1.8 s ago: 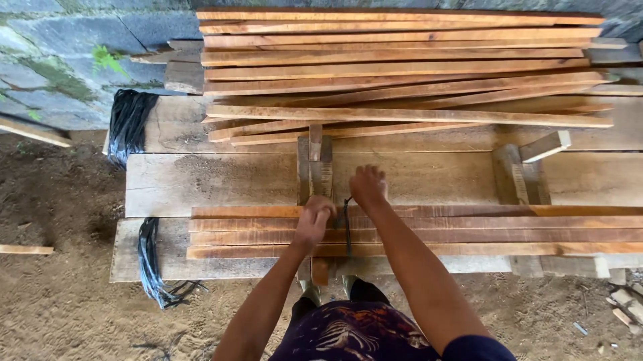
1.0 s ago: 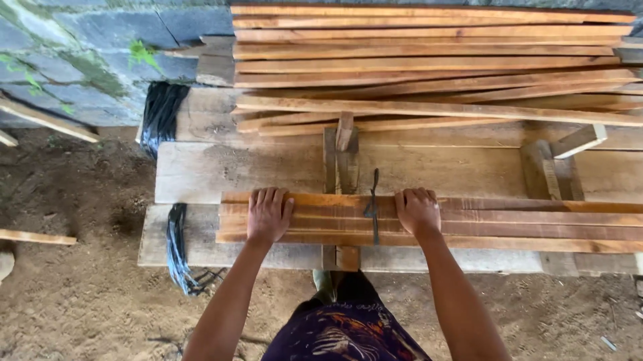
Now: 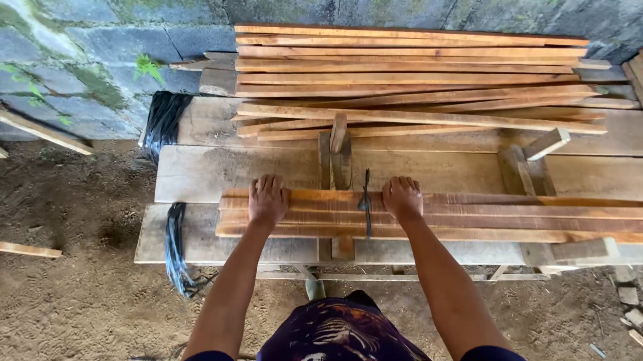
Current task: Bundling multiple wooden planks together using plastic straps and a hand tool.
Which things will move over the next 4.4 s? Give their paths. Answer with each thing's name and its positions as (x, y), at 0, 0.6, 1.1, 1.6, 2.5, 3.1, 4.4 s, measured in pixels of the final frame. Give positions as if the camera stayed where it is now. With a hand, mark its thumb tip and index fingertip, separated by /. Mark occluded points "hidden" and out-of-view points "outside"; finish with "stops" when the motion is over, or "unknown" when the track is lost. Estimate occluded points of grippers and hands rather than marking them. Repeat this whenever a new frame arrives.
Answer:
bundle of wooden planks: (434, 217) (432, 201) (439, 207) stops
black plastic strap: hidden hidden hidden hidden (184, 216) (194, 242) (390, 255)
left hand: (284, 187)/(281, 181) (299, 217)/(288, 191) (299, 230)/(293, 199) (277, 248)/(279, 231) (187, 223)/(187, 228) (199, 247)/(203, 249) (376, 247)/(382, 251)
right hand: (388, 183)/(391, 187) (372, 210)/(382, 190) (353, 201)/(360, 199) (330, 205)/(340, 207) (335, 207)/(339, 203) (338, 206)/(342, 204) (409, 272)/(420, 289)

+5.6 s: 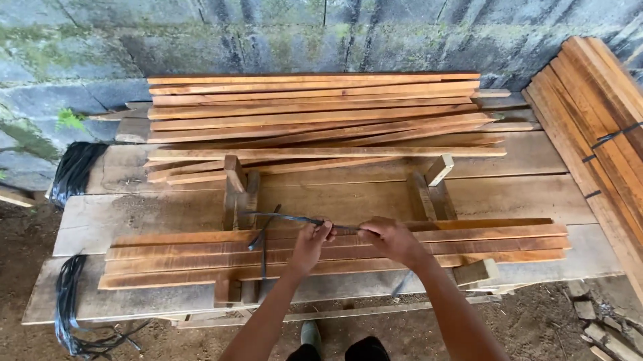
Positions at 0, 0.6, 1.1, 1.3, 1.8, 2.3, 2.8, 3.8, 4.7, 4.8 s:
black plastic strap: (342, 229) (388, 215) (393, 213) (390, 221) (400, 218) (392, 215) (398, 206) (433, 245) (418, 223) (413, 219)
left hand: (327, 225)/(332, 229) (352, 238)/(336, 224) (347, 253)/(347, 244) (367, 301)/(377, 297) (375, 273)/(375, 264) (386, 282)/(385, 271) (400, 280)/(405, 266) (412, 286)/(423, 274) (415, 232)/(413, 229) (413, 223)/(411, 221)
right hand: (363, 235)/(358, 230) (394, 216)/(389, 210) (394, 215)/(392, 212) (393, 220)/(392, 218) (400, 216)/(401, 224) (403, 211)/(403, 220) (394, 207)/(397, 206) (440, 242)/(435, 237) (433, 207)/(427, 207) (426, 206)/(421, 205)

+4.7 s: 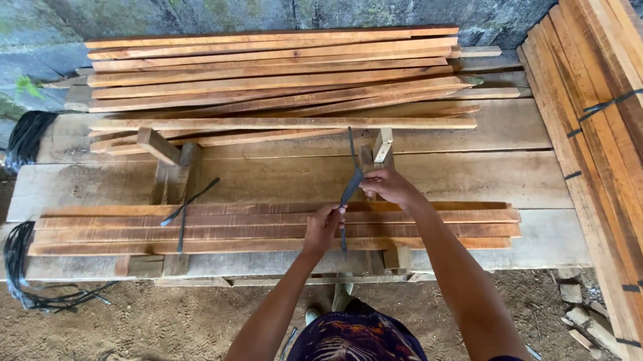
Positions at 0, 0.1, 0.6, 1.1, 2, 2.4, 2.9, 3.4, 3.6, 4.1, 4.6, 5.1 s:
black plastic strap: (346, 201) (344, 196) (352, 199) (354, 194) (356, 193) (359, 197) (357, 195) (347, 192) (348, 192) (353, 195) (354, 193) (358, 199)
left hand: (342, 210)/(344, 206) (342, 200)/(345, 198) (352, 197)/(352, 198) (355, 185)/(355, 190) (360, 203)/(350, 196) (354, 198)/(357, 202) (362, 199)/(353, 210) (350, 185)/(346, 186) (344, 183)/(346, 181) (349, 196)/(351, 197) (345, 193)/(348, 187) (338, 201)/(338, 200)
right hand: (358, 184)/(357, 184) (354, 183)/(356, 180) (352, 188)/(352, 191) (353, 178)/(357, 181) (357, 178)/(357, 188) (359, 181)/(366, 192) (354, 179)/(372, 194) (352, 174)/(352, 186) (354, 175)/(354, 185) (358, 184)/(363, 188) (354, 176)/(361, 183) (376, 183)/(381, 189)

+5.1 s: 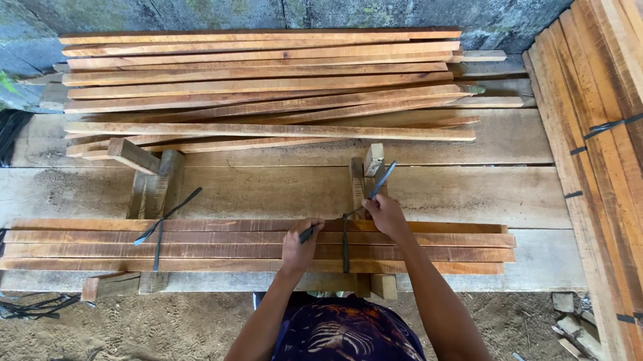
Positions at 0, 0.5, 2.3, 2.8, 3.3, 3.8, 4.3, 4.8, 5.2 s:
left hand: (322, 222)/(323, 220) (338, 210)/(340, 201) (328, 207)/(337, 219) (330, 201)/(328, 222) (327, 206)/(322, 228) (332, 206)/(331, 228) (323, 224)/(328, 225) (331, 201)/(335, 200) (330, 197)/(334, 201)
right hand: (364, 201)/(370, 206) (347, 212)/(349, 211) (345, 181)/(345, 186) (337, 174)/(346, 181) (320, 191)/(328, 197) (321, 194)/(326, 202) (329, 175)/(330, 187) (349, 187)/(344, 199) (347, 192)/(345, 203)

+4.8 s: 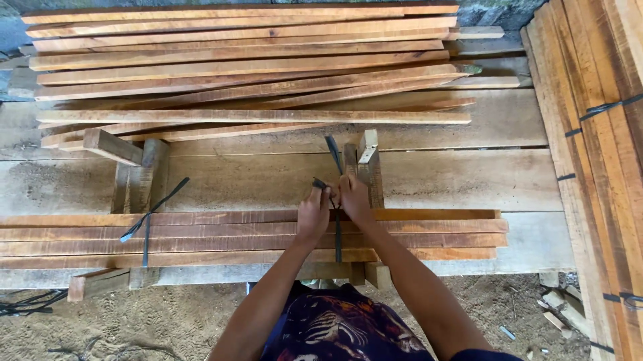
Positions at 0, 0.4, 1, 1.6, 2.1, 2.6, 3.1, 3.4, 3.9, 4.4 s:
left hand: (326, 191)/(330, 190) (324, 186)/(329, 190) (317, 192)/(328, 198) (326, 198)/(336, 208) (328, 195)/(338, 204) (323, 193)/(336, 203) (327, 206)/(336, 217) (330, 204)/(338, 215) (329, 188)/(338, 202) (327, 202)/(337, 212)
right hand: (344, 176)/(339, 188) (343, 182)/(341, 192) (358, 178)/(351, 185) (352, 161)/(352, 171) (319, 170)/(328, 181) (321, 176)/(323, 184) (318, 172)/(325, 184) (320, 178)/(324, 191) (326, 172)/(325, 178) (317, 172)/(334, 177)

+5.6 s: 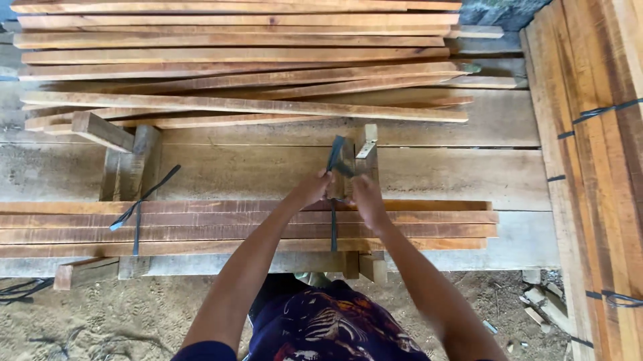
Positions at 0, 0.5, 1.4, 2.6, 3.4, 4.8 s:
left hand: (327, 171)/(330, 180) (325, 166)/(331, 174) (326, 205)/(328, 211) (341, 206)/(337, 199) (342, 201)/(333, 205) (330, 208)/(325, 208)
right hand: (350, 182)/(351, 184) (337, 209)/(342, 214) (333, 212)/(344, 223) (338, 182)/(327, 161) (339, 209)/(334, 199) (336, 206)/(336, 205)

